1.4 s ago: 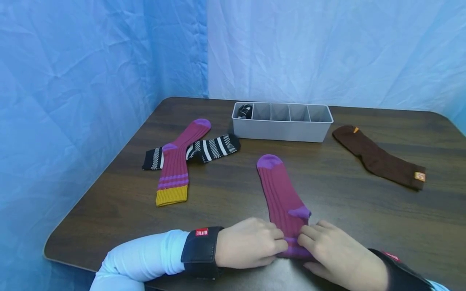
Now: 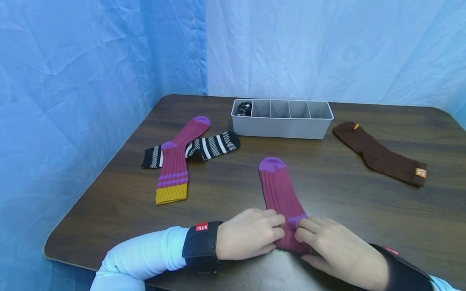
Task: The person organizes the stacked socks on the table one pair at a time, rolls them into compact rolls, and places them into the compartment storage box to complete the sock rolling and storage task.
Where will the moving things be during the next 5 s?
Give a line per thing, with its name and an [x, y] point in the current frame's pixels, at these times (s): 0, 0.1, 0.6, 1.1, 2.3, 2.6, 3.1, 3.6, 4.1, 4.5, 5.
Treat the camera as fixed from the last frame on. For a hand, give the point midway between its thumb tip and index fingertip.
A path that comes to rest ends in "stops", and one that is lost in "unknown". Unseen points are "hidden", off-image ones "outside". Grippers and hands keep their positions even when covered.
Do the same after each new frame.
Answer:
magenta ribbed socks with purple toes and yellow cuffs: [282, 204] [282, 204] [283, 204] [283, 210] [281, 207] [283, 207] [281, 206] [283, 216] [287, 218] stops
left hand: [275, 241] [274, 241] [270, 238] [273, 237] [273, 226] [276, 229] [273, 236] [272, 239] [272, 233] [273, 223] [277, 240]
right hand: [298, 250] [298, 250] [299, 249] [298, 242] [311, 255] [307, 248] [299, 243] [293, 248] [294, 246] [296, 243] [298, 238]

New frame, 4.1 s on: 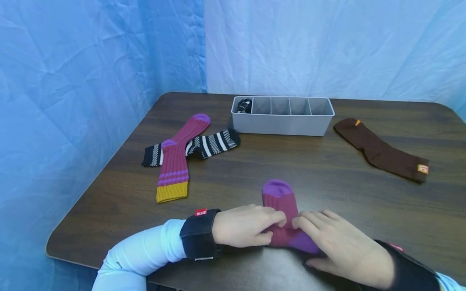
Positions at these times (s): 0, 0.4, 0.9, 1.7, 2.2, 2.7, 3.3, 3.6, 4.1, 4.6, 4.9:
magenta ribbed socks with purple toes and yellow cuffs: [288, 216] [289, 215] [289, 218] [288, 228] [289, 240] [292, 235] [284, 243] [284, 242] [291, 238] [283, 228] [292, 225]
left hand: [273, 231] [274, 221] [278, 238] [277, 252] [279, 246] [278, 244] [277, 242] [279, 236] [280, 240] [275, 225] [285, 224]
right hand: [295, 244] [297, 240] [299, 236] [292, 247] [295, 252] [293, 240] [291, 248] [291, 244] [291, 235] [291, 232] [290, 226]

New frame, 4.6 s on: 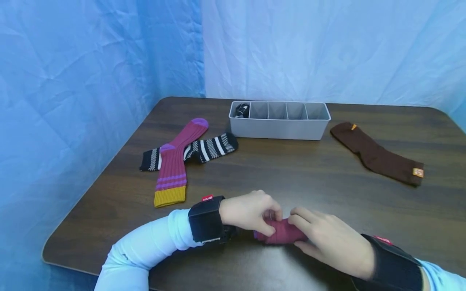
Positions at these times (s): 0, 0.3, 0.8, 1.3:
magenta ribbed socks with purple toes and yellow cuffs: [281, 231] [290, 228] [279, 212] [295, 215]
left hand: [273, 228] [283, 227] [289, 223] [282, 213]
right hand: [289, 235] [288, 229] [290, 216] [316, 130]

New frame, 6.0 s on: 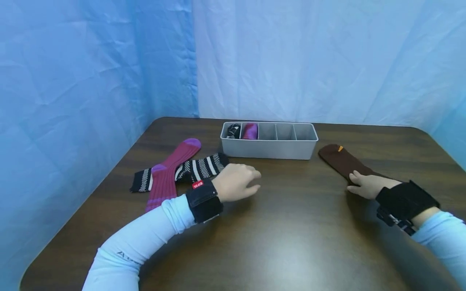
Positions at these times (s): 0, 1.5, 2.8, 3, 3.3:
brown socks with orange label: hidden [276, 218] [274, 209] stops

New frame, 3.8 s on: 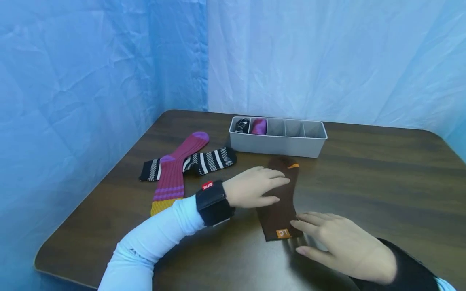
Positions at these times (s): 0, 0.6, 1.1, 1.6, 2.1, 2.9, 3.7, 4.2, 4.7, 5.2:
brown socks with orange label: [280, 203] [279, 195] [280, 195] [281, 196] [282, 195] [287, 207] [286, 208] [286, 210] stops

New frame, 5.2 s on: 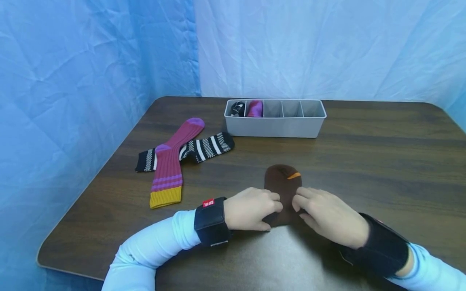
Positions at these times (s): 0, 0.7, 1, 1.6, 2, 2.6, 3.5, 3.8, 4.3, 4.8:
brown socks with orange label: [285, 196] [285, 197] [286, 198] [287, 203] [287, 202] [287, 203] [287, 216] [286, 216] [286, 215] [288, 209]
left hand: [273, 221] [272, 212] [272, 209] [275, 208] [275, 215] [275, 210] [277, 220] [273, 221] [278, 212] [280, 203]

